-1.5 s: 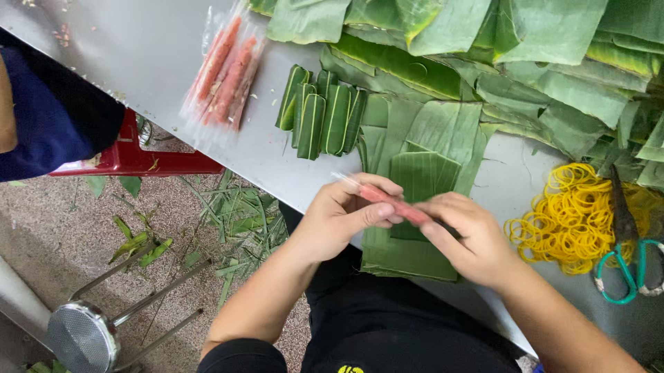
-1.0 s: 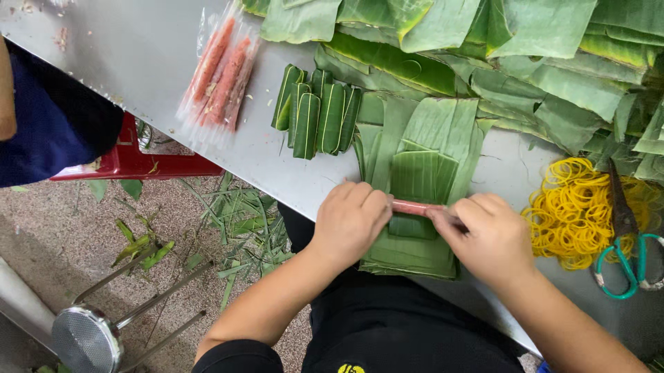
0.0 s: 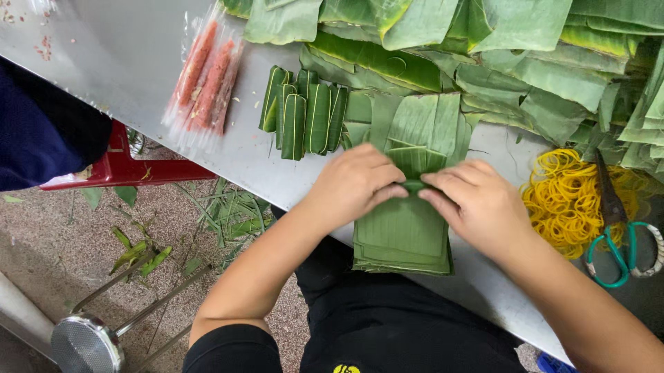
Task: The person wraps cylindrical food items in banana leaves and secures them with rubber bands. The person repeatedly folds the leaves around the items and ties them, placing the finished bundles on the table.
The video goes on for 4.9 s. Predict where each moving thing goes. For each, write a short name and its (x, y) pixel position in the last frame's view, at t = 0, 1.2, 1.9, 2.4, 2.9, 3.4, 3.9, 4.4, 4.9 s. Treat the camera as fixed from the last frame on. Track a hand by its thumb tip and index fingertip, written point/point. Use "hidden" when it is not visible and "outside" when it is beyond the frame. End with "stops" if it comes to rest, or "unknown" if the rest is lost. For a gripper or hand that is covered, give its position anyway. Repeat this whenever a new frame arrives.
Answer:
banana leaf wrapper: (414, 183) (410, 174) (402, 181) (398, 155) (397, 193) (398, 197) (408, 225) (430, 243) (423, 234)
left hand: (401, 197)/(399, 178) (398, 181)/(396, 164) (399, 201)/(398, 183) (393, 173)/(392, 138) (411, 225)/(416, 180) (401, 220)/(399, 168) (409, 263)/(402, 181) (404, 253)/(431, 228) (418, 283)/(418, 197)
right hand: (421, 198)/(423, 179) (413, 205)/(414, 181) (413, 206)/(407, 180) (409, 177)/(408, 148) (432, 221)/(429, 167) (406, 253)/(399, 210) (420, 260)/(411, 210) (415, 254)/(406, 242) (444, 229)/(439, 202)

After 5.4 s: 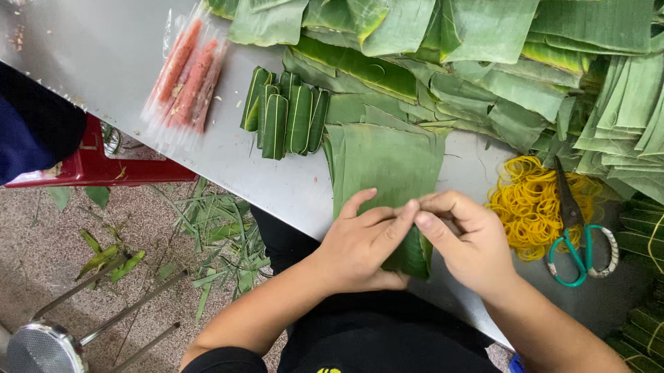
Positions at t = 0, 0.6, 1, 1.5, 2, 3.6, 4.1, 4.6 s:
banana leaf wrapper: (414, 249) (411, 247) (406, 242) (399, 246) (379, 214) (282, 105) (274, 102) (268, 123)
yellow rubber band: hidden hidden (486, 225) (419, 233) hidden hidden hidden hidden
left hand: (403, 277)/(417, 206) (408, 284)/(405, 197) (404, 292)/(405, 193) (390, 276)/(393, 194) (385, 243)/(396, 174) (313, 168)/(300, 118) (318, 145)/(298, 105) (352, 169)/(360, 134)
right hand: (425, 217)/(419, 213) (513, 176)/(525, 180) (466, 214)/(465, 209) (433, 233)/(425, 234) (399, 274)/(405, 263) (485, 28)/(491, 11) unknown

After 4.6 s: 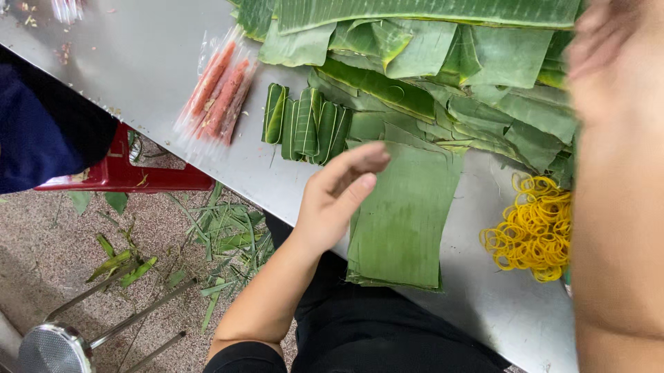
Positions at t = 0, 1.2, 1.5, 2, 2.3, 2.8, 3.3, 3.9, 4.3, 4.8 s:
large banana leaf sheet with brown mark: hidden (463, 93) (451, 97) (526, 22) (497, 37) stops
long banana leaf strip: hidden (304, 106) (316, 83) (289, 137) (412, 253) (414, 270) (464, 198) (409, 204) stops
pink meat stick in clear plastic: hidden hidden hidden hidden hidden hidden hidden (238, 85) (364, 213) (409, 225)
left hand: (372, 178)/(379, 145) (350, 139)/(372, 125) (357, 148)/(371, 132) (314, 194)/(324, 165) (378, 187)/(403, 190) (420, 275)/(419, 263) (390, 289)/(400, 254) (247, 92)/(231, 79) (369, 223)/(374, 191) (367, 207)/(386, 210)

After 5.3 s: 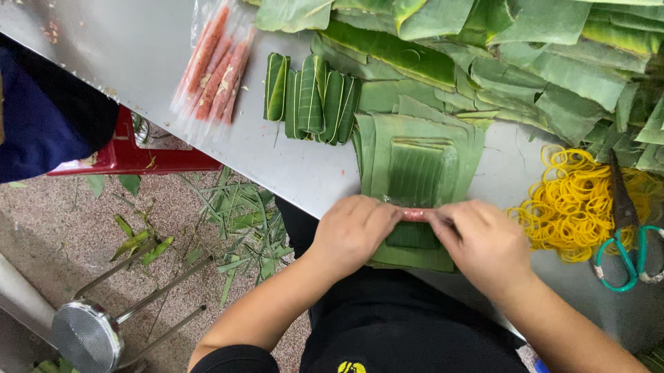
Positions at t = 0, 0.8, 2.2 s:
long banana leaf strip: (417, 191) (412, 195) (399, 219)
left hand: (398, 224)/(391, 213) (407, 216)/(404, 200) (386, 265)/(394, 250)
right hand: (429, 221)/(441, 219) (423, 218)/(423, 197) (423, 268)/(415, 216)

